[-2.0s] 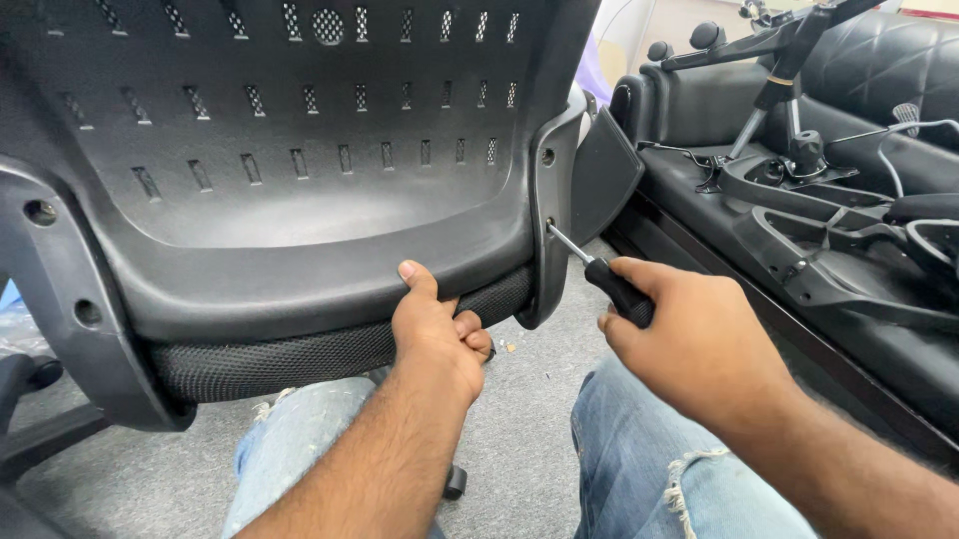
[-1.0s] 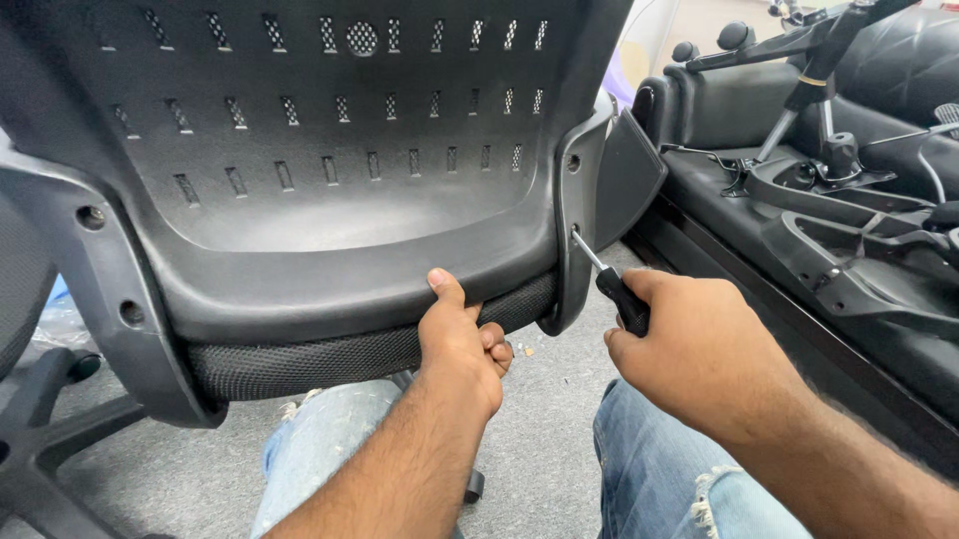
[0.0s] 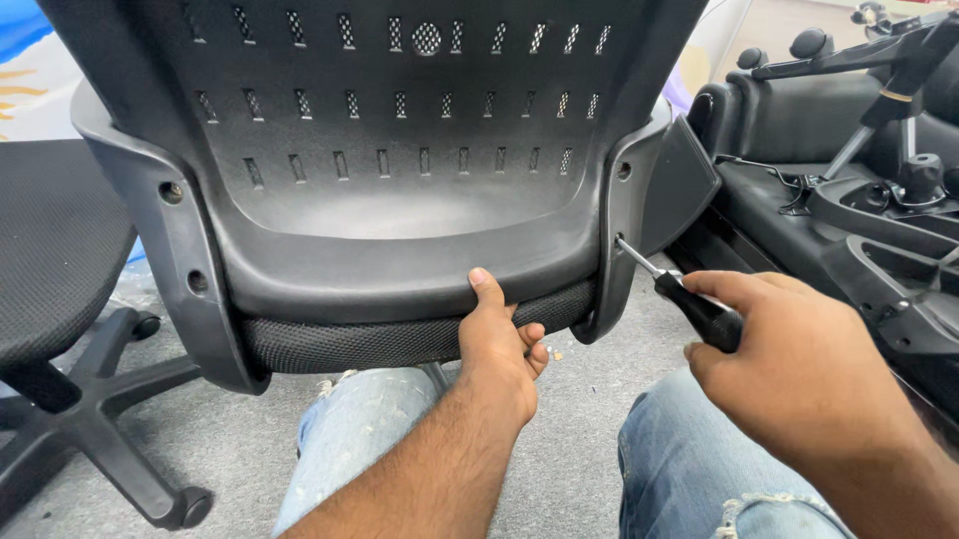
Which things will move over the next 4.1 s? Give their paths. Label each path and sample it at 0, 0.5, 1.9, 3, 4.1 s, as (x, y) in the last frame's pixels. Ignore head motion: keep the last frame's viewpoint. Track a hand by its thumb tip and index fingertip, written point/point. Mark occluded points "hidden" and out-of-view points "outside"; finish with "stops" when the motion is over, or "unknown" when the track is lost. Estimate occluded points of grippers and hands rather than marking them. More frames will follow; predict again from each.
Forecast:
black-handled screwdriver: (679, 293) (662, 306) (699, 303) stops
left hand: (476, 273)/(522, 308) (479, 267)/(526, 309) (463, 252)/(546, 287) (526, 259)/(521, 290) (535, 254)/(539, 293)
right hand: (693, 350)/(695, 279) (650, 331)/(663, 292) (718, 307)/(693, 292) (733, 308)/(711, 298) (718, 319)/(690, 309)

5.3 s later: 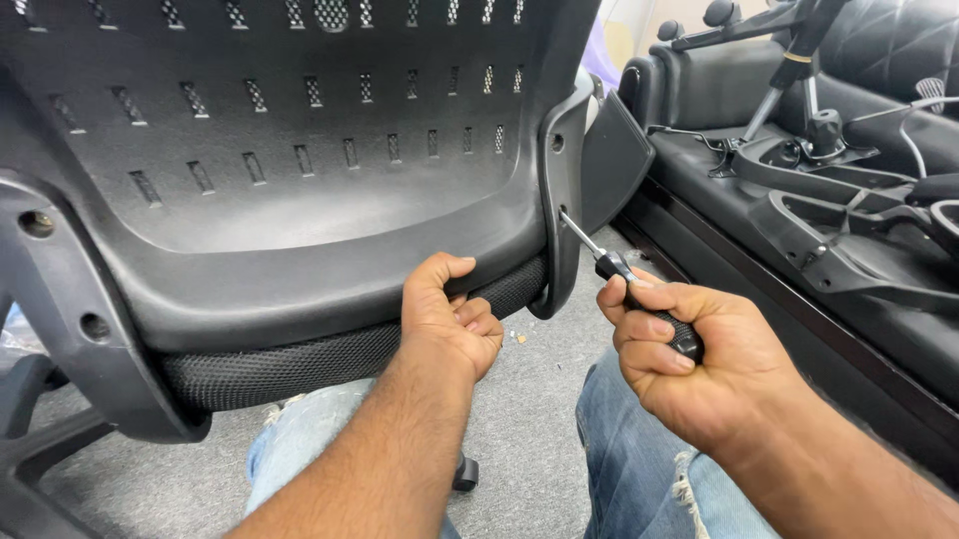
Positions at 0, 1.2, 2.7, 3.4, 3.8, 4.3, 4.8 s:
black-handled screwdriver: (622, 275) (615, 272) (387, 282) outside outside outside outside
left hand: (467, 259)/(453, 289) (447, 237)/(460, 287) (379, 283)/(420, 320) outside outside outside outside
right hand: (634, 290)/(631, 277) (650, 274)/(624, 272) (404, 329)/(411, 258) outside outside outside (254, 378)/(268, 360)

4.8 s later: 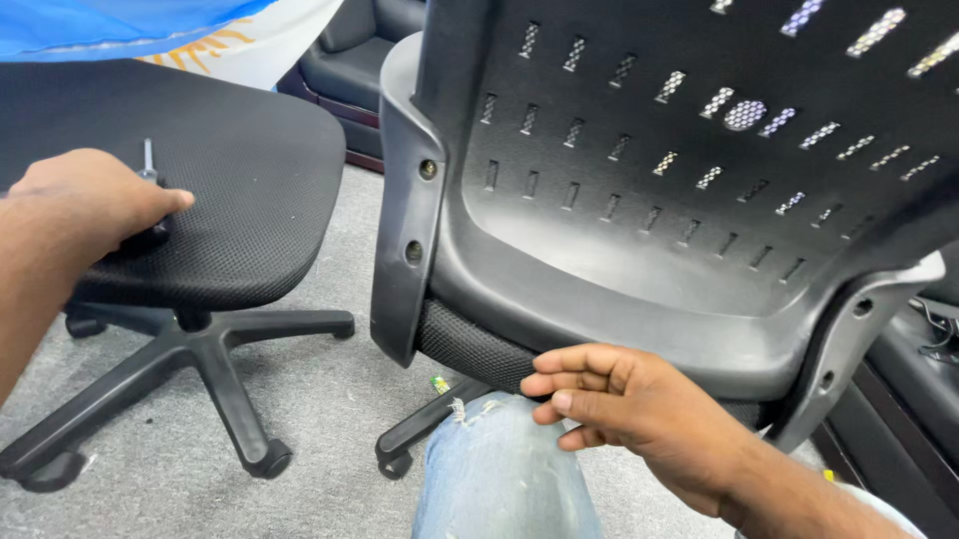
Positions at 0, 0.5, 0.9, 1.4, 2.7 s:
black-handled screwdriver: (150, 192) (150, 185) (144, 183) (175, 176) hidden
left hand: (181, 206)/(121, 220) (184, 224)/(138, 239) (176, 236)/(137, 249) (240, 173)/(215, 216) (820, 402)/(796, 537)
right hand: (555, 391)/(537, 369) (643, 411)/(617, 392) (688, 424)/(655, 403) (818, 401)/(753, 432) (950, 482)/(882, 537)

